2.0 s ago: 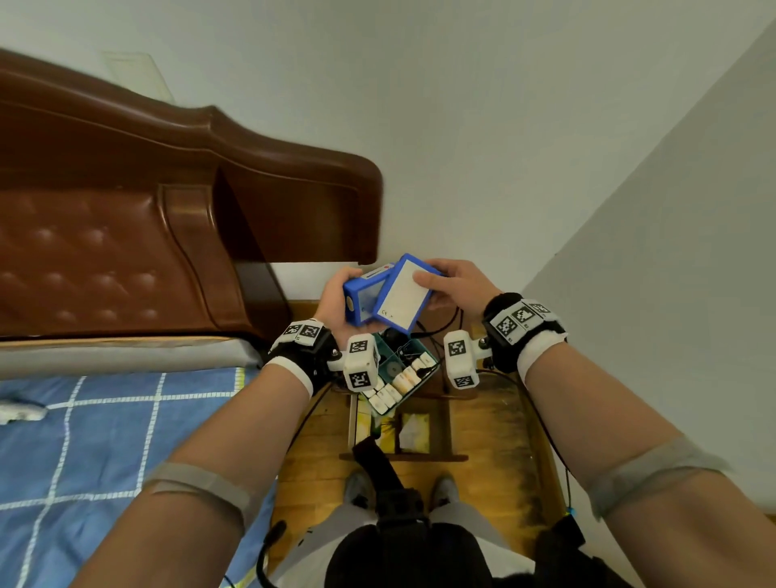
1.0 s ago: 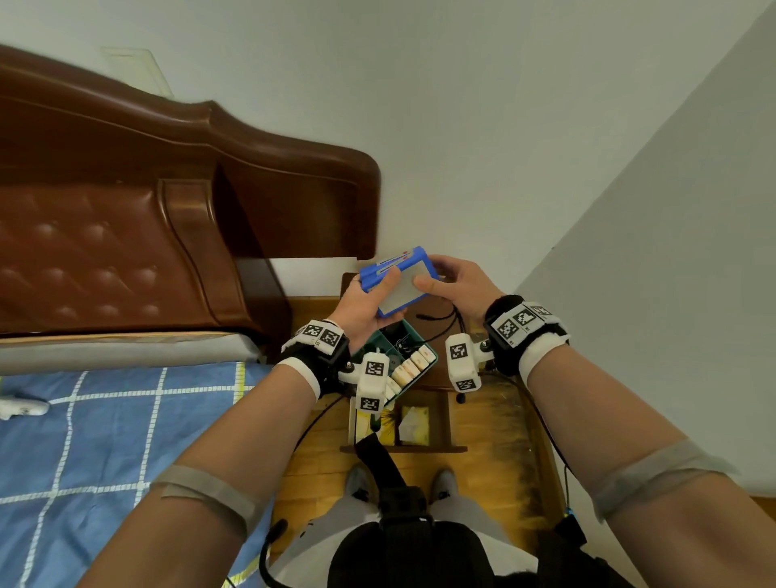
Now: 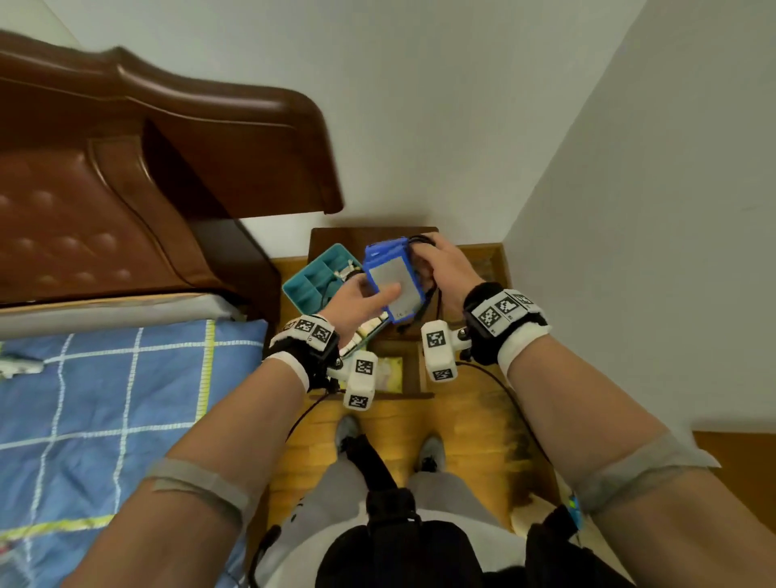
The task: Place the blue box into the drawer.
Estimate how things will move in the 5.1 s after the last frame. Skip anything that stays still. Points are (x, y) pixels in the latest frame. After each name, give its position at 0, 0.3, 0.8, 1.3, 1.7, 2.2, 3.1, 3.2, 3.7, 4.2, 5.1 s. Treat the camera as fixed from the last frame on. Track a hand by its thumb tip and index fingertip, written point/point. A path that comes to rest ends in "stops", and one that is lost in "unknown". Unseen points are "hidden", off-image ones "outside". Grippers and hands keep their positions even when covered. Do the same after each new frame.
blue box with white label: (395, 284) (386, 286) (354, 296) (364, 344) (386, 365) (391, 355) (394, 352) (395, 351) (398, 352) (395, 360) (394, 361)
second blue box: (384, 250) (384, 259) (365, 280) (382, 338) (398, 359) (401, 351) (404, 348) (406, 348) (408, 351) (405, 358) (402, 361)
black cable: (429, 273) (425, 283) (374, 289) (375, 329) (392, 352) hidden hidden hidden hidden hidden (376, 365)
left hand: (396, 284)/(394, 280) (393, 290)/(396, 289) (342, 262)/(355, 283) (333, 317)/(340, 333) (344, 371)/(348, 374) (343, 384)/(346, 389) (343, 377)/(346, 383) (344, 377)/(347, 382) (344, 375)/(347, 380) (342, 372)/(345, 376) (358, 376)/(361, 381)
right hand: (415, 244)/(408, 245) (397, 282)/(408, 260) (353, 309)/(373, 281) (368, 356)/(385, 360) (388, 378)/(401, 381) (390, 367)/(399, 373) (395, 364)/(414, 355) (395, 364)/(417, 355) (396, 368)/(418, 361) (396, 377)/(418, 368) (390, 365)/(392, 367)

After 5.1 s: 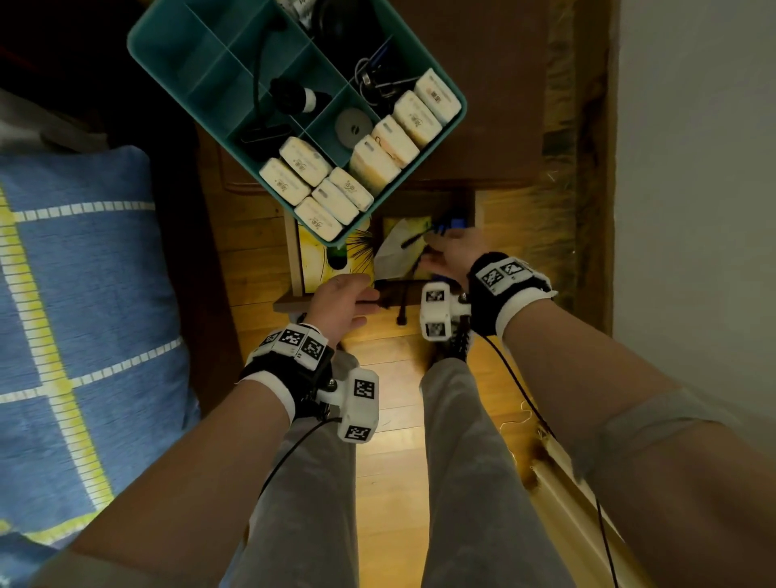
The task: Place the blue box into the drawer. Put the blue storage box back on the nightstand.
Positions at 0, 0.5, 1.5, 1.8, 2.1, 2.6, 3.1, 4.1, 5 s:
black cable: (415, 261) (416, 255) (407, 245) (407, 245) hidden hidden hidden hidden hidden
wooden drawer: (383, 255) (383, 255) (385, 258) (384, 237) (382, 198) hidden hidden hidden hidden
teal compartment storage box: (299, 95) (299, 95) (299, 95) (299, 95) (299, 95) (299, 78) (301, 46) (286, 5) (279, 36)
left hand: (369, 276)/(372, 279) (358, 276)/(360, 279) (345, 321)/(343, 315) (341, 299)/(333, 288) (341, 257)/(319, 236) (282, 183)/(242, 146) (229, 121)/(200, 66) (168, 69)/(219, 106) (203, 129)/(236, 152)
right hand: (427, 240)/(431, 245) (432, 251)/(443, 253) (466, 294)/(453, 320) (449, 283)/(448, 285) (445, 245)/(455, 196) (432, 74)/(450, 62) (425, 83)/(434, 110) (435, 138)/(467, 182) (431, 171)/(487, 193)

